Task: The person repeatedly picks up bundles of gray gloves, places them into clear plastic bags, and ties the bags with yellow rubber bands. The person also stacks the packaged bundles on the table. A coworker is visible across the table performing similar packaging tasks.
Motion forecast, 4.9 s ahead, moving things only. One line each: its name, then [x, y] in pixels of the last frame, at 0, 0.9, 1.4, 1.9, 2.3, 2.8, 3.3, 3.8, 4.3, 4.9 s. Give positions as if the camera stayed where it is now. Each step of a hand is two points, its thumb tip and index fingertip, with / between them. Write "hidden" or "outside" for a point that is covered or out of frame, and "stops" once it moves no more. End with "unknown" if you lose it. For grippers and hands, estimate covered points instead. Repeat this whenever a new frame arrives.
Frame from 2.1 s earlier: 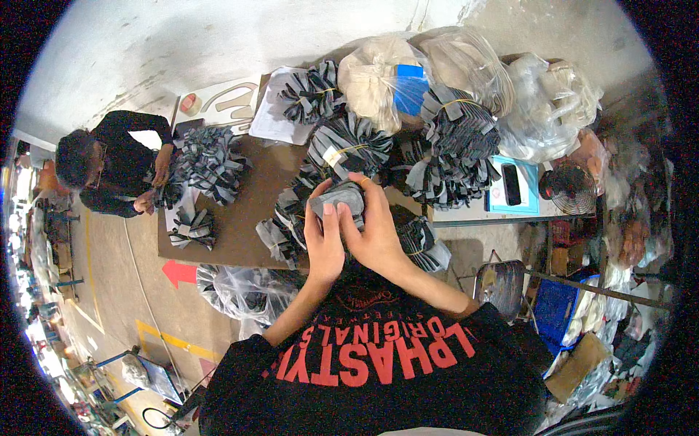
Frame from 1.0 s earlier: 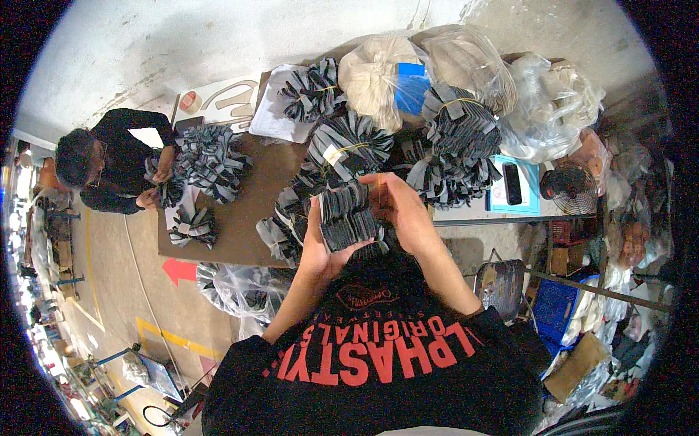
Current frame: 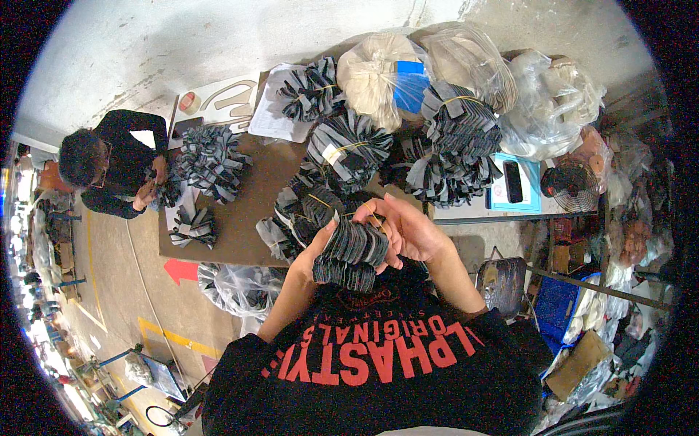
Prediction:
stack of gray fabric pieces: [352, 254] [337, 211] [298, 199] [305, 211] [345, 235] [343, 249] [339, 266] [350, 255] [381, 197] [350, 243]
yellow rubber band: [377, 219] [329, 244] [326, 240] [366, 210] [377, 205] hidden hidden hidden [399, 196] hidden
left hand: [325, 212]/[371, 225] [321, 209]/[323, 199] [270, 191]/[301, 184] [282, 201]/[321, 184] [307, 211]/[343, 203] [305, 237]/[342, 226] [328, 263]/[312, 263] [343, 252]/[319, 256] [383, 195]/[355, 194] [324, 247]/[314, 246]
right hand: [388, 189]/[356, 217] [344, 279]/[325, 226] [352, 261]/[344, 237] [454, 174]/[423, 147] [451, 161]/[396, 136] [393, 156]/[343, 155] [360, 211]/[315, 223] [376, 236]/[359, 232] [433, 206]/[431, 187] [407, 282]/[400, 266]

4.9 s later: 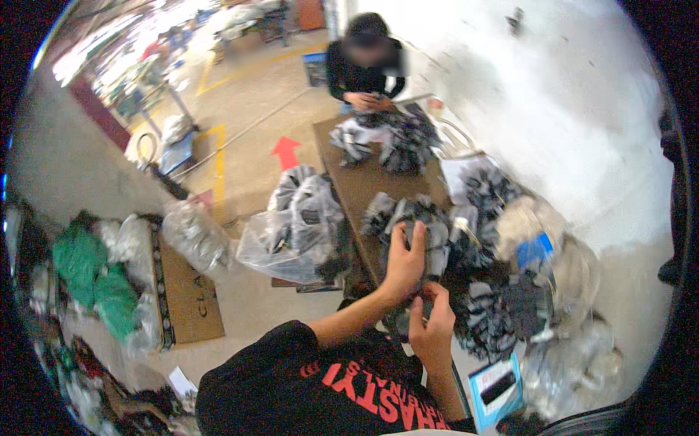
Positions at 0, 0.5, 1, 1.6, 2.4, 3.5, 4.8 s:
stack of gray fabric pieces: [426, 246] [393, 236] [386, 213] [388, 208] [401, 212] [431, 266] [424, 275]
yellow rubber band: hidden hidden hidden [405, 249] [433, 253] [440, 259] [449, 255]
left hand: [421, 225]/[410, 225] [379, 215]/[386, 218] [374, 198]/[389, 198] [372, 189]/[383, 193] [385, 193]/[405, 195] [429, 246]/[435, 246] [435, 270]/[434, 262]
right hand: [418, 300]/[427, 288] [384, 276]/[392, 260] [395, 269]/[396, 257] [406, 269]/[411, 265] [473, 277]/[459, 271] [468, 266]/[448, 275] [481, 271]/[455, 253]

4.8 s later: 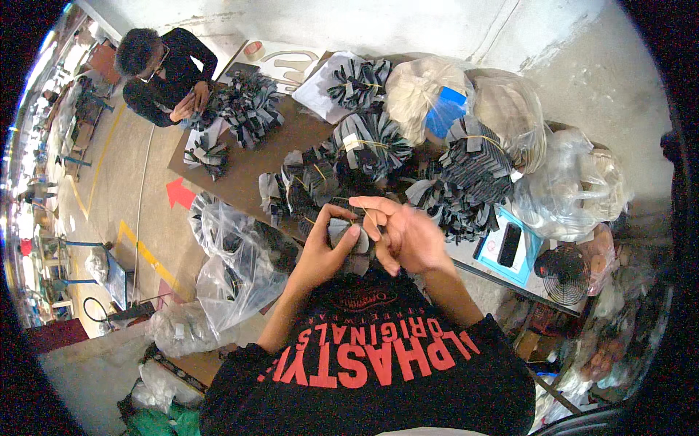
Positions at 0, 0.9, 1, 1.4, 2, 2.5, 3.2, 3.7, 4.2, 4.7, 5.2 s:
stack of gray fabric pieces: [348, 239] [288, 204] [283, 201] [242, 184] [285, 206] [297, 208] [301, 188] [316, 197] [322, 206] stops
yellow rubber band: [352, 213] [288, 225] [281, 221] [246, 197] [268, 200] [286, 202] [299, 185] [320, 192] [326, 193] [327, 195] [336, 201]
left hand: [354, 227]/[348, 217] [264, 195]/[285, 187] [260, 194]/[282, 184] [217, 177]/[235, 165] [267, 189]/[291, 181] [279, 186]/[297, 184] [292, 179]/[293, 160] [308, 182]/[318, 171] [308, 184]/[327, 183] [313, 190]/[327, 185] [322, 201]/[326, 190]
right hand: [399, 206]/[358, 202] [302, 262]/[298, 241] [300, 250]/[298, 233] [325, 213]/[323, 201] [331, 183]/[344, 164] [338, 207]/[346, 190] [331, 203]/[335, 189] [336, 211]/[335, 192] [335, 221]/[334, 200] [330, 216]/[338, 206] [341, 219]/[350, 214]

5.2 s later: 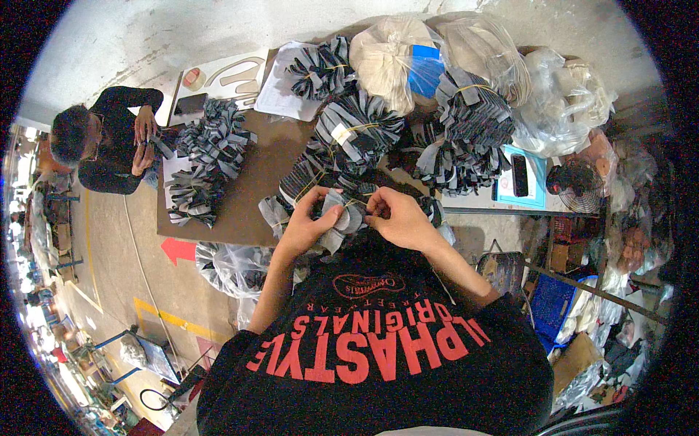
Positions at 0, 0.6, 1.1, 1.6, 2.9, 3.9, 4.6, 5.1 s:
stack of gray fabric pieces: [342, 218] [358, 222] [362, 227] [358, 236] [362, 227] [363, 214] [363, 214] [357, 234]
yellow rubber band: [354, 203] [359, 213] [358, 224] [357, 235] [364, 222] hidden [364, 220] [359, 234]
dark gray banded fabric bundle: hidden hidden hidden [332, 223] [335, 216] [335, 215] [331, 212] [313, 214]
left hand: [341, 209]/[338, 195] [360, 218]/[349, 197] [364, 223]/[351, 189] [348, 240]/[341, 206] [355, 216]/[339, 213] [355, 221]/[341, 210] [312, 191]/[309, 178] [274, 196]/[323, 184]
right hand: [367, 219]/[373, 210] [363, 208]/[367, 205] [362, 221]/[356, 198] [360, 229]/[355, 209] [370, 236]/[372, 209] [370, 226]/[384, 214] [359, 242]/[358, 183] [354, 262]/[354, 191]

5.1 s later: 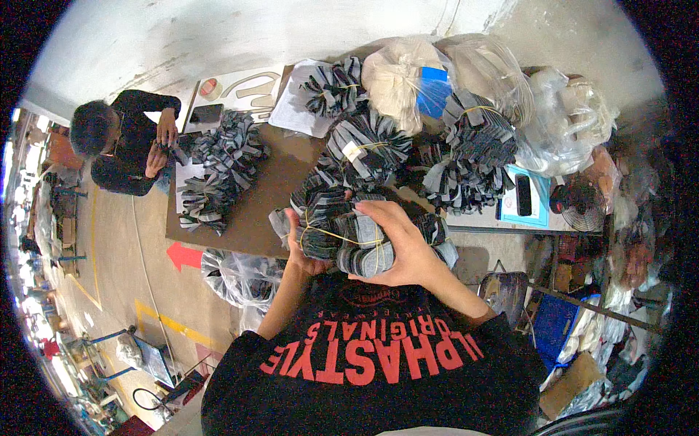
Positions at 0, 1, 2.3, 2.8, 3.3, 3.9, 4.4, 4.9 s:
stack of gray fabric pieces: [364, 244] [377, 232] [330, 69] [348, 80] stops
yellow rubber band: [366, 243] [368, 231] hidden [344, 82] stops
dark gray banded fabric bundle: [323, 226] [333, 229] [310, 80] [343, 97] stops
open clear plastic bag: [255, 288] [255, 288] [255, 288] [255, 305] [256, 316] [252, 318] [259, 316] [259, 316]
left hand: [286, 206]/[333, 198] [317, 246]/[326, 200] [322, 86]/[300, 75] [311, 135]/[310, 117] [257, 287]/[257, 280] [304, 306]/[305, 292] [301, 314]/[276, 320] [305, 311]/[283, 321]
right hand: [360, 272]/[362, 203] [367, 255]/[367, 202] [395, 222]/[396, 206] [395, 217]/[402, 215] [406, 212]/[412, 208] [398, 199]/[399, 187] [393, 206]/[397, 187] [392, 209]/[397, 188]

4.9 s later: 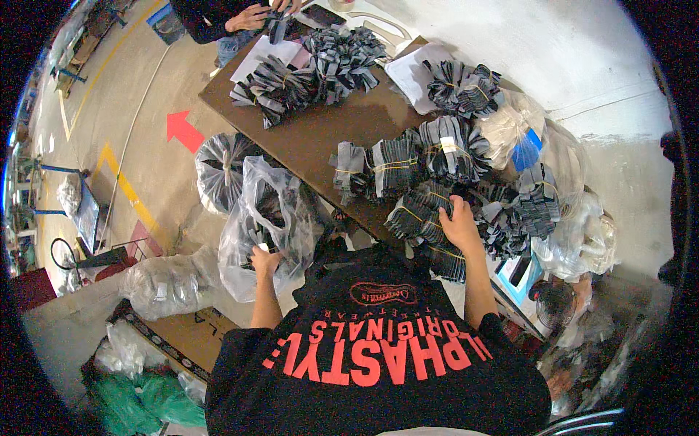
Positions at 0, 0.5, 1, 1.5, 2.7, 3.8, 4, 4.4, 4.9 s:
gray fabric bundle with white label: [262, 231] [251, 236] [257, 175] [419, 197] [483, 201] [456, 193] stops
left hand: [285, 251]/[254, 248] [265, 252]/[233, 251] [280, 190]/[234, 180] [412, 229]/[390, 171] [276, 243]/[271, 248] [316, 242]/[292, 225] [319, 242]/[293, 227] [320, 254]/[310, 248] [309, 263]/[311, 255]
right hand: [442, 210]/[454, 197] [440, 210]/[452, 197] [422, 207]/[428, 187] [425, 219]/[428, 185] [468, 223]/[471, 228] [395, 201]/[391, 193] [356, 214]/[351, 209] [300, 247]/[298, 220] [311, 224]/[315, 226]

